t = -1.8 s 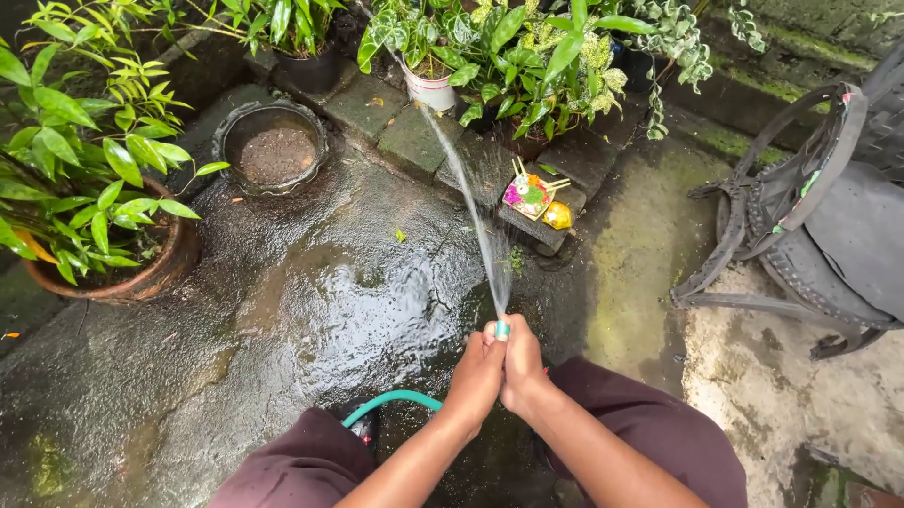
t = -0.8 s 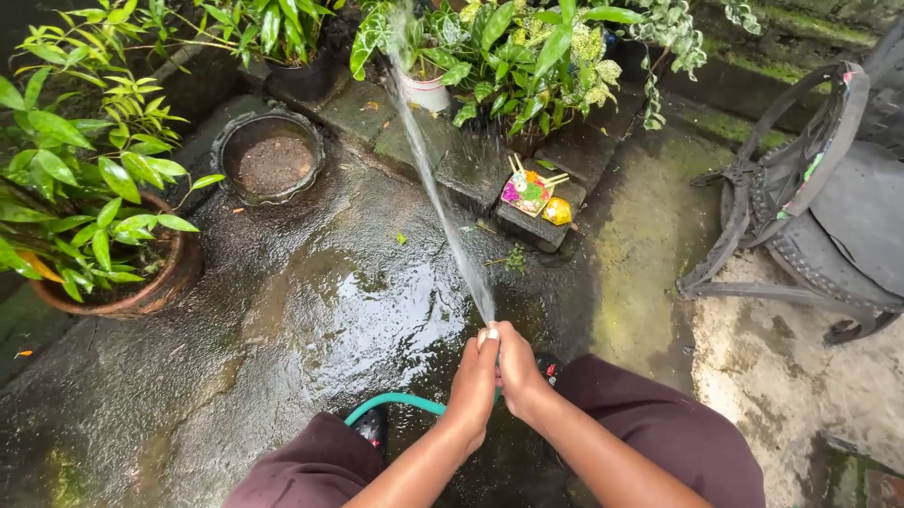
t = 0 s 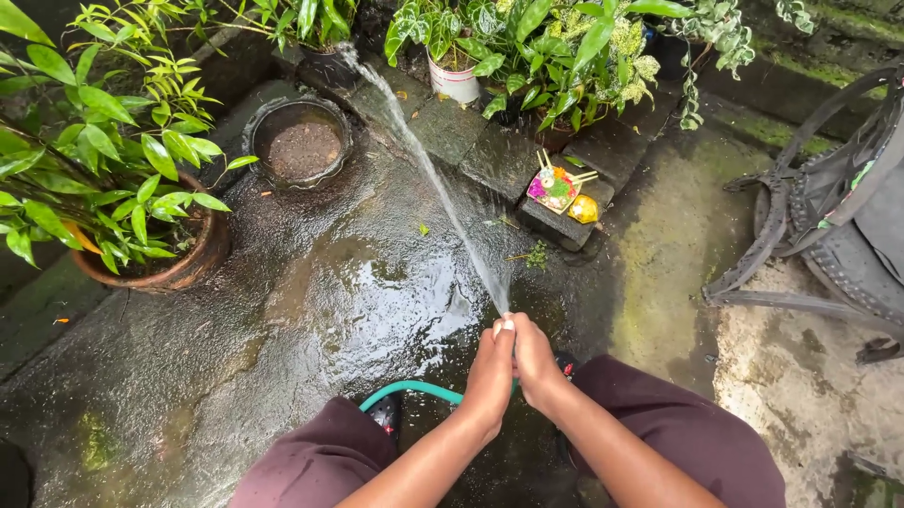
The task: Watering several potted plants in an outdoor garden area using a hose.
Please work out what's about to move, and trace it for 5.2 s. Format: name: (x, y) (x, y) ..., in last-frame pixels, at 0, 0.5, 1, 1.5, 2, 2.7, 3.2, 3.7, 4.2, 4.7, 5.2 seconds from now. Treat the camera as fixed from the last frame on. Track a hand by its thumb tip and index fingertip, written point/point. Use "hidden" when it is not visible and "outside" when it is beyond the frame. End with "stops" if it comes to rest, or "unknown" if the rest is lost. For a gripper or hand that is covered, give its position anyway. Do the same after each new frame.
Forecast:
green garden hose: (441, 392) (441, 391) (442, 379) (442, 391) (440, 387) (436, 382) (444, 376) (454, 374) (464, 382) (474, 370) (476, 372)
left hand: (504, 325)/(521, 334) (505, 325)/(519, 327) (517, 323)/(518, 339) (491, 337)/(503, 331) (512, 324)/(518, 339) (527, 324)/(521, 341) (543, 327)/(541, 317) (559, 342)/(542, 305) (579, 366)/(552, 299) (576, 365)/(545, 303) (580, 373)/(546, 309)
right hand: (507, 319)/(507, 343) (507, 321)/(508, 341) (515, 318)/(509, 339) (493, 331)/(494, 352) (510, 320)/(507, 343) (520, 315)/(511, 340) (542, 304)/(527, 328) (556, 298)/(540, 322) (594, 261)/(579, 288) (582, 279)/(570, 300) (580, 288)/(567, 306)

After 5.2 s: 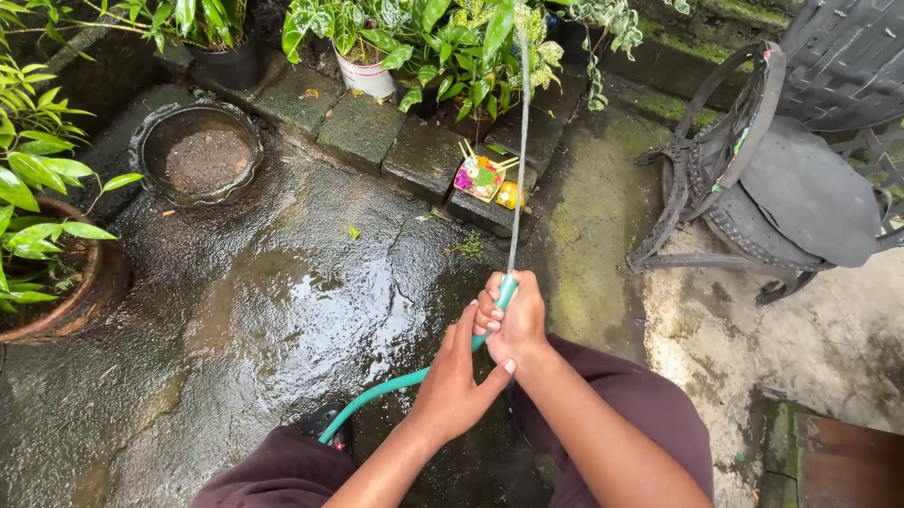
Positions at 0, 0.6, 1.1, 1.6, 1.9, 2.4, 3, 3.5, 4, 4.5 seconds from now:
green garden hose: (412, 378) (409, 381) (408, 379) (404, 391) (399, 383) (401, 381) (384, 409) (383, 401) (382, 401) (386, 391)
left hand: (512, 363)/(476, 304) (505, 365)/(470, 304) (501, 368)/(473, 305) (501, 365)/(472, 311) (497, 370)/(480, 309) (498, 367)/(480, 309) (487, 341)/(470, 361) (480, 341)/(467, 359) (478, 339)/(466, 358) (475, 341)/(468, 346)
right hand: (507, 278)/(496, 298) (498, 280)/(489, 300) (500, 285)/(490, 304) (492, 294)/(484, 307) (501, 298)/(494, 307) (503, 299)/(494, 308) (476, 319)/(470, 333) (475, 319)/(470, 330) (471, 317)/(466, 330) (470, 308)/(463, 326)

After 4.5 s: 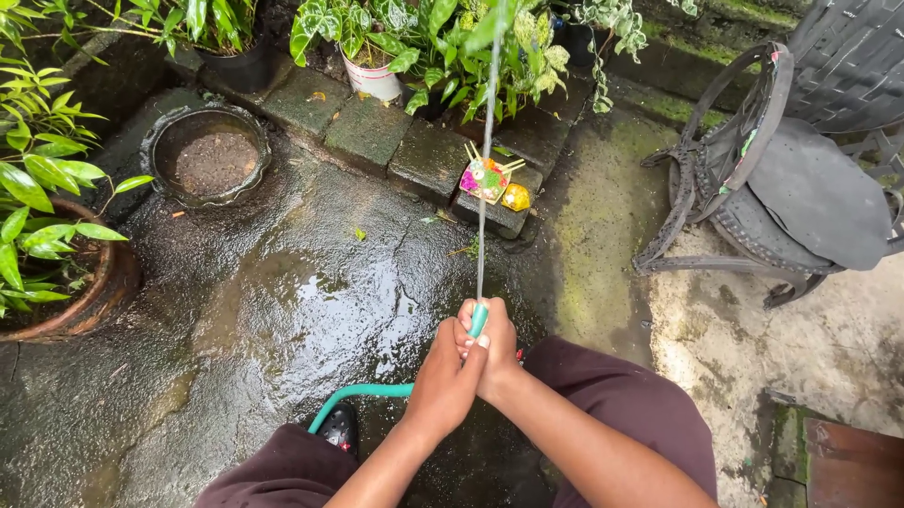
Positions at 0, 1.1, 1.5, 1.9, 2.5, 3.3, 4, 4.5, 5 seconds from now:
green garden hose: (394, 391) (390, 404) (384, 406) (383, 405) (386, 399) stops
right hand: (477, 309)/(470, 326) (460, 311)/(458, 332) stops

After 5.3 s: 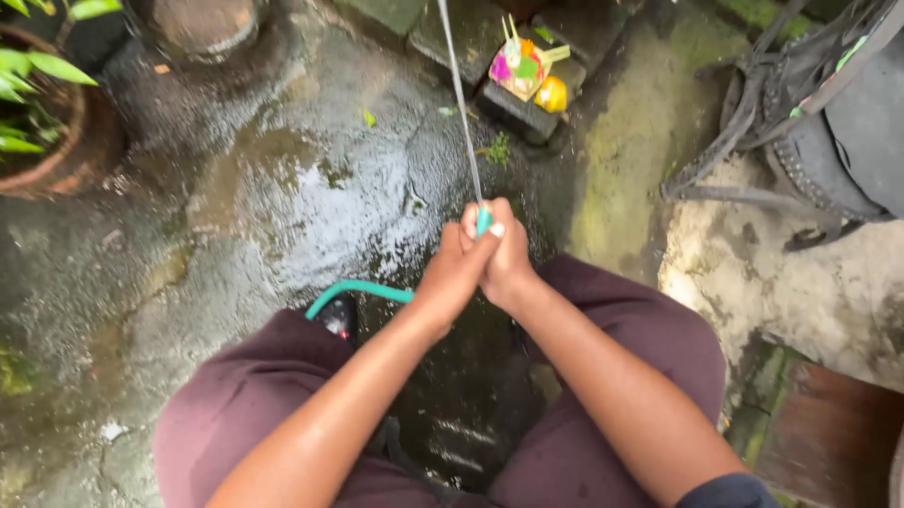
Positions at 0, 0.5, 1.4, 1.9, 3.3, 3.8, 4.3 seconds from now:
right hand: (486, 201)/(474, 233) (486, 201)/(475, 232) (486, 209)/(477, 236) (487, 209)/(476, 235) (479, 224)/(476, 241) stops

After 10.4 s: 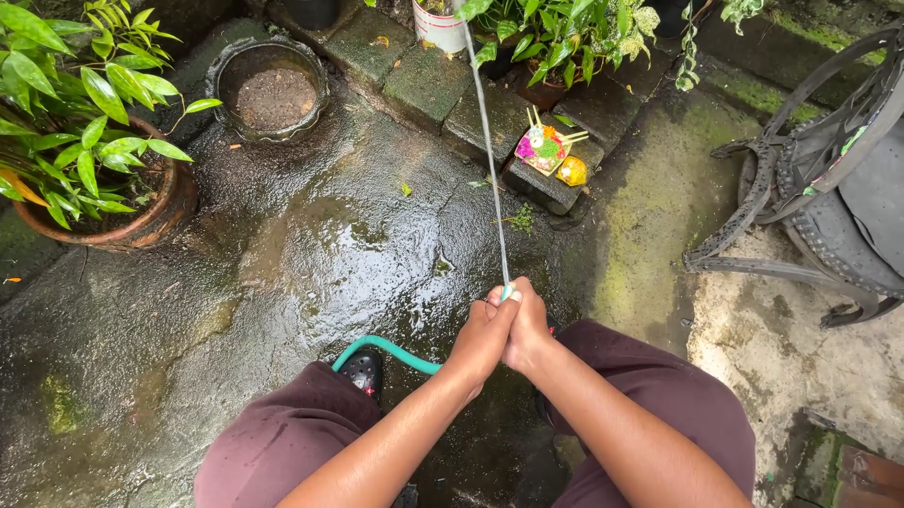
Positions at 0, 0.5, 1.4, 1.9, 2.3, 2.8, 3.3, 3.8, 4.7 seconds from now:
left hand: (517, 296)/(504, 317) (517, 299)/(505, 319) (517, 303)/(506, 320) (528, 308)/(510, 319) (524, 307)/(509, 317) (515, 297)/(506, 308) (512, 288)/(506, 303) (502, 279)/(505, 297) (501, 292)/(502, 308)

